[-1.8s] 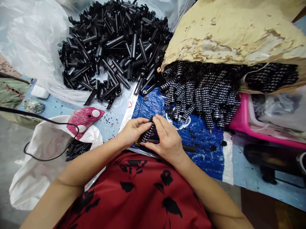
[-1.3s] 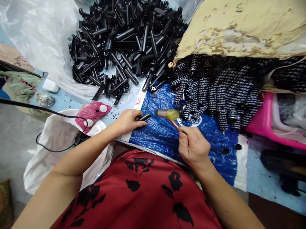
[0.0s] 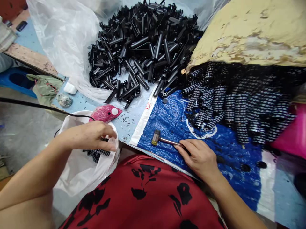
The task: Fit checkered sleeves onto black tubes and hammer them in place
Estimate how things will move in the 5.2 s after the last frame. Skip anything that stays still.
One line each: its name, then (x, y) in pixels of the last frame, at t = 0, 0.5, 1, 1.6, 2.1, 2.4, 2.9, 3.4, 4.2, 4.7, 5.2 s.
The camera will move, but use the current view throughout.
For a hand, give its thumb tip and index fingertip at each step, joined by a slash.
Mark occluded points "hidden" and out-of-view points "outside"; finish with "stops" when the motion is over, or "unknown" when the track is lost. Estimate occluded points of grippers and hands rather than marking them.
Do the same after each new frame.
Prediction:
small mallet with yellow tip: (178, 144) (187, 146) (187, 146) (187, 146) (187, 146) (187, 146) (187, 146) (193, 134) (169, 145) (176, 146) (181, 145)
black plastic tube: hidden hidden (145, 114) (172, 125) (175, 130) (180, 127) (168, 138) (150, 122) (140, 124) hidden hidden
checkered sleeve: hidden hidden (261, 141) (209, 139) (185, 134) (182, 136) (173, 138) hidden hidden hidden hidden
left hand: (117, 149)/(117, 143) (130, 91)/(124, 94) (153, 108)/(149, 110) (184, 129)/(175, 133) (189, 137)/(179, 139) (184, 126)/(179, 133) (179, 132)/(174, 132) (152, 128)/(146, 125) (138, 130)/(133, 127) (130, 96)/(130, 93) (129, 90)/(127, 90)
right hand: (178, 146)/(181, 142) (243, 141)/(245, 138) (268, 145)/(274, 141) (227, 125)/(201, 125) (173, 151)/(202, 125) (169, 150)/(200, 128) (163, 151)/(183, 124) (193, 140)/(190, 135) (172, 149)/(170, 143) (184, 147)/(185, 141) (241, 136)/(254, 129)

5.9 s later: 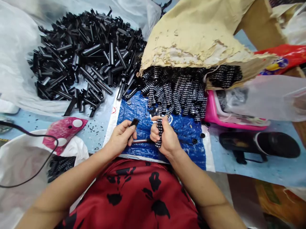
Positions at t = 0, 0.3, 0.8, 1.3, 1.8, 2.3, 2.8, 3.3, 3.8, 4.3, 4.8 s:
small mallet with yellow tip: (147, 141) (147, 141) (147, 141) (147, 141) (146, 142) (141, 130) (139, 144) (144, 144) stops
black plastic tube: (133, 125) (146, 129) (141, 125) (138, 136) (119, 123) (119, 127) (111, 130) hidden hidden hidden hidden
checkered sleeve: (159, 133) (156, 127) (144, 133) (142, 136) hidden hidden hidden hidden hidden hidden hidden
black plastic tube: hidden hidden hidden hidden hidden hidden hidden hidden (106, 108) (123, 123) (124, 137)
checkered sleeve: hidden hidden hidden hidden hidden hidden hidden hidden hidden (165, 122) (155, 132)
left hand: (137, 126)/(134, 130) (157, 136)/(151, 132) (140, 124)/(140, 135) (144, 127)/(146, 128) (124, 126)/(123, 123) (123, 132)/(117, 130) (110, 137)/(104, 136) (75, 109)/(70, 108) (106, 114)/(106, 107) (118, 123)/(116, 119) (125, 121)/(129, 121)
right hand: (166, 114)/(154, 119) (164, 115)/(153, 118) (139, 148)/(152, 121) (138, 149)/(150, 125) (146, 143)/(147, 138) (144, 134)/(141, 129) (144, 146)/(140, 142) (149, 144)/(148, 138) (177, 110)/(182, 105) (175, 109)/(163, 114) (160, 118)/(148, 121)

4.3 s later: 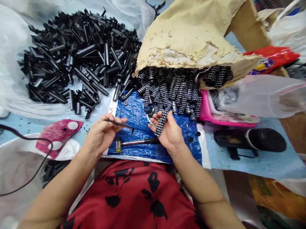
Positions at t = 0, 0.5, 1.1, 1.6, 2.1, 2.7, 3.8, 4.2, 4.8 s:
small mallet with yellow tip: (144, 141) (144, 141) (144, 141) (144, 141) (144, 141) (133, 132) (135, 144) (142, 143) (142, 143)
black plastic tube: (120, 125) (121, 139) (129, 129) (134, 130) (127, 124) (117, 129) hidden hidden hidden
checkered sleeve: (161, 123) (152, 132) (138, 125) (135, 136) (132, 124) hidden hidden hidden hidden
black plastic tube: hidden hidden hidden hidden hidden hidden hidden (92, 111) (122, 127)
left hand: (115, 125)/(113, 121) (122, 123)/(127, 122) (142, 132)/(137, 134) (136, 126)/(138, 131) (129, 129)/(128, 125) (121, 134)/(114, 133) (92, 114)/(90, 115) (94, 115)/(88, 119) (129, 125)/(128, 123)
right hand: (171, 110)/(159, 114) (157, 118)/(144, 122) (138, 143)/(146, 113) (131, 152)/(141, 126) (132, 152)/(138, 126) (138, 134)/(138, 132) (146, 142)/(145, 138) (167, 118)/(162, 113) (156, 118)/(146, 124)

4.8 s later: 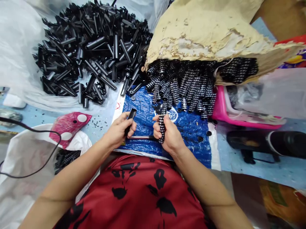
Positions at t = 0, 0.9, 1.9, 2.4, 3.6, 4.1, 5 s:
small mallet with yellow tip: (149, 137) (149, 137) (154, 128) (139, 140) (147, 138) stops
black plastic tube: (130, 122) (142, 121) (122, 124) (123, 122) hidden hidden hidden
checkered sleeve: (162, 128) (147, 128) hidden hidden hidden hidden hidden
black plastic tube: hidden hidden hidden hidden (78, 88) (109, 118) (138, 123)
checkered sleeve: hidden hidden hidden hidden hidden (174, 116) (146, 119)
left hand: (137, 119)/(135, 117) (140, 119)/(143, 130) (125, 128)/(118, 128) (126, 129)/(116, 125) (81, 91)/(78, 89) (113, 108)/(113, 110) (150, 126)/(146, 127)
right hand: (166, 114)/(153, 120) (140, 145)/(156, 116) (156, 133)/(153, 129) (142, 142)/(136, 135) (180, 105)/(184, 102) (182, 111)/(172, 105) (151, 133)/(153, 103)

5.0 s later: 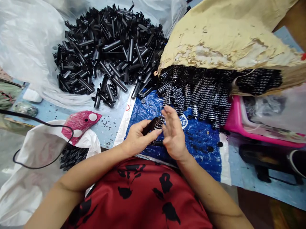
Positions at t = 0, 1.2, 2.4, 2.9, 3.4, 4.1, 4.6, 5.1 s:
small mallet with yellow tip: (157, 143) (157, 143) (160, 130) (138, 145) (150, 145) (162, 143) stops
black plastic tube: (149, 127) (138, 127) (130, 126) (131, 124) hidden hidden hidden hidden
checkered sleeve: (159, 124) (142, 130) hidden hidden hidden hidden hidden hidden
black plastic tube: hidden hidden hidden hidden hidden (97, 85) (117, 113) (150, 124)
checkered sleeve: hidden hidden hidden hidden hidden hidden (184, 125) (169, 126)
left hand: (162, 131)/(157, 131) (144, 124)/(141, 123) (133, 131)/(127, 130) (134, 130)/(126, 126) (92, 135)/(87, 132) (95, 92)/(96, 87) (122, 114)/(118, 107) (164, 130)/(157, 127)
right hand: (164, 139)/(166, 108) (145, 153)/(158, 126) (162, 132)/(159, 129) (144, 146)/(143, 141) (151, 147)/(154, 140) (182, 107)/(187, 103) (195, 115)/(178, 116) (182, 112)/(164, 115)

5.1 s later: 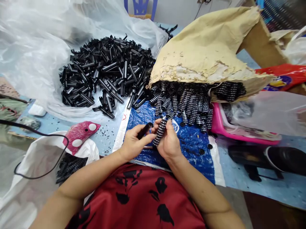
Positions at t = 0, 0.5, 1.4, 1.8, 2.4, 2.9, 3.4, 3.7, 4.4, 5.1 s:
small mallet with yellow tip: (149, 147) (149, 147) (152, 150) (147, 135) (147, 151) (152, 149) stops
black plastic tube: (144, 131) (142, 130) (126, 130) (127, 132) (116, 137) hidden hidden hidden hidden hidden
checkered sleeve: (160, 132) (148, 135) hidden hidden hidden hidden hidden hidden hidden hidden
black plastic tube: hidden hidden hidden hidden hidden hidden (112, 119) (134, 132) (150, 139) (147, 143)
checkered sleeve: hidden hidden hidden hidden hidden hidden (179, 122) (167, 140) (158, 133) (157, 142)
left hand: (155, 135)/(150, 133) (149, 131)/(147, 136) (129, 132)/(128, 130) (130, 137)/(124, 135) (113, 143)/(108, 141) (110, 116)/(108, 119) (117, 114)/(115, 112) (140, 125)/(139, 128) (157, 142)/(154, 139) (155, 149)/(150, 148)
right hand: (169, 119)/(156, 122) (144, 149)/(155, 125) (153, 150)/(153, 147) (149, 138)/(148, 136) (148, 154)/(145, 148) (163, 139)/(163, 135) (175, 124)/(178, 118) (172, 122)/(162, 129) (165, 121)/(161, 118) (166, 133)/(164, 128)

